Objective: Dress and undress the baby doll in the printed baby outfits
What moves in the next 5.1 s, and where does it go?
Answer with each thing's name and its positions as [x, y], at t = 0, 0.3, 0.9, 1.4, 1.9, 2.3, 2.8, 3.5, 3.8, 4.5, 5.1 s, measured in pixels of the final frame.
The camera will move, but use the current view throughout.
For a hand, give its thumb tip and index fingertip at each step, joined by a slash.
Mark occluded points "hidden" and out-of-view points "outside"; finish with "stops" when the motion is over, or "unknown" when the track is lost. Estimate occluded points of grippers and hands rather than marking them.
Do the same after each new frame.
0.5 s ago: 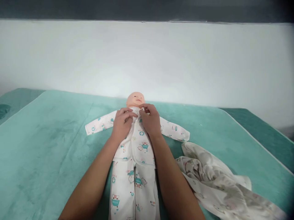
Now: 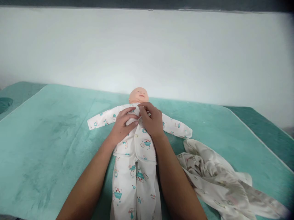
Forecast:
white baby shirt with teal print: [136, 134] [137, 138] [137, 137] [137, 138] [137, 138] [137, 138] [138, 138] [138, 138] [137, 138] [151, 141] [159, 136]
left hand: [138, 122]/[139, 120] [140, 124]/[139, 123] [137, 130]/[139, 128] [136, 138]/[137, 135] [138, 138]/[135, 136] [139, 138]/[134, 136] [138, 141]/[136, 137] [137, 136]/[136, 135] [138, 137]/[134, 136] [127, 119]/[119, 122] [102, 115]/[105, 111]
right hand: [142, 109]/[138, 109] [146, 115]/[141, 115] [141, 129]/[138, 126] [141, 128]/[137, 129] [142, 129]/[138, 132] [141, 131]/[137, 133] [143, 128]/[139, 131] [140, 134]/[137, 135] [141, 131]/[139, 131] [159, 120]/[157, 123] [165, 123]/[164, 118]

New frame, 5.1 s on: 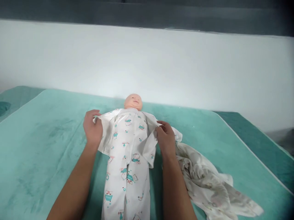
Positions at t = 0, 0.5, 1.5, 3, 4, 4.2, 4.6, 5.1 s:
baby doll: [133, 104] [133, 104] [132, 106] [136, 107] [139, 106] [137, 107] [138, 106] [131, 105]
white baby shirt with teal print: [151, 139] [157, 129] [155, 130] [158, 131] [171, 135] [173, 137] [174, 137] [154, 145]
left hand: [98, 120]/[101, 116] [114, 120]/[118, 113] [106, 118]/[108, 113] [113, 116]/[116, 113] [137, 119]/[141, 117] [153, 123]/[154, 123] [156, 125]/[155, 120] [151, 124]/[150, 121]
right hand: [157, 128]/[156, 122] [137, 130]/[134, 122] [120, 118]/[118, 117] [116, 117]/[113, 118] [154, 120]/[149, 115] [153, 120]/[150, 116] [158, 118]/[157, 114] [157, 121]/[155, 116]

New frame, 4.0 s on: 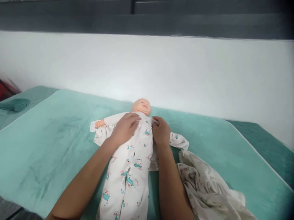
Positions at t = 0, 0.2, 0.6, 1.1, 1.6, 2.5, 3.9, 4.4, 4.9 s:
baby doll: [142, 109] [140, 109] [141, 109] [135, 107] [121, 102] [120, 135] stops
white baby shirt with teal print: [174, 141] [175, 142] [177, 143] [156, 149] [152, 144] [153, 141] stops
white baby pants with teal print: [130, 168] [130, 168] [130, 168] [130, 168] [130, 168] [122, 165] [120, 176] [120, 177] [122, 181]
left hand: [138, 121]/[143, 120] [154, 126]/[156, 126] [158, 129]/[158, 124] [153, 127]/[153, 124] [139, 115]/[140, 113] [117, 124]/[117, 119] [106, 150]/[104, 144] [102, 161]/[99, 161] [105, 181]/[99, 185]
right hand: [156, 124]/[152, 118] [155, 124]/[153, 119] [161, 122]/[161, 118] [160, 125]/[158, 119] [166, 125]/[169, 120] [130, 126]/[131, 120] [135, 157]/[137, 156] [134, 170]/[135, 170] [135, 185]/[138, 189]

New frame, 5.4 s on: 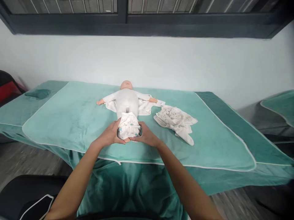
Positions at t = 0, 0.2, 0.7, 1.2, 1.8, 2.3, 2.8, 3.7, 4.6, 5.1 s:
baby doll: [127, 101] [127, 101] [127, 101] [127, 101] [127, 101] [127, 101] [127, 101] [126, 106] [121, 96] [89, 94]
white baby pants with teal print: [129, 126] [129, 128] [131, 146] [141, 138] [147, 154] [146, 187] [147, 179] [106, 125] stops
left hand: [125, 144]/[121, 117] [126, 146]/[122, 120] [122, 145]/[127, 132] [129, 156]/[118, 143] [124, 160]/[115, 143] [115, 170]/[112, 148] [103, 124]/[95, 117] [109, 102]/[105, 96] [114, 92]/[117, 97] [85, 95]/[91, 98]
right hand: [132, 139]/[136, 124] [131, 144]/[135, 125] [141, 142]/[136, 141] [161, 154]/[162, 137] [161, 146]/[176, 128] [160, 138]/[182, 118] [167, 129]/[183, 110] [122, 97]/[124, 91] [120, 83]/[123, 85] [91, 83]/[98, 82]

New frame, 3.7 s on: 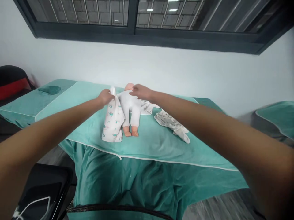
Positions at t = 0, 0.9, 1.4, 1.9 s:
baby doll: [130, 103] [122, 93] [96, 91] [95, 91]
white baby shirt with teal print: [147, 108] [147, 108] [147, 108] [138, 106]
left hand: [116, 98]/[114, 93] [120, 91]/[123, 96] [94, 92]/[98, 96] [109, 111]/[117, 107]
right hand: [129, 94]/[130, 90] [126, 84]/[128, 86] [100, 83]/[105, 83] [121, 97]/[126, 98]

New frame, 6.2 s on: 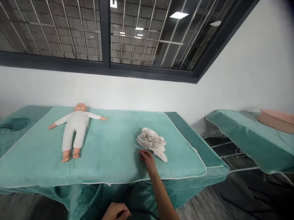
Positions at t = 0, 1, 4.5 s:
cream printed baby top: [155, 147] [145, 136] [178, 152]
cream baby pants: [148, 137] hidden [133, 135]
left hand: [132, 213]/outside [116, 179]/[116, 185] unknown
right hand: [142, 151]/[142, 151] [149, 135]/[150, 134] [141, 139]/[141, 135]

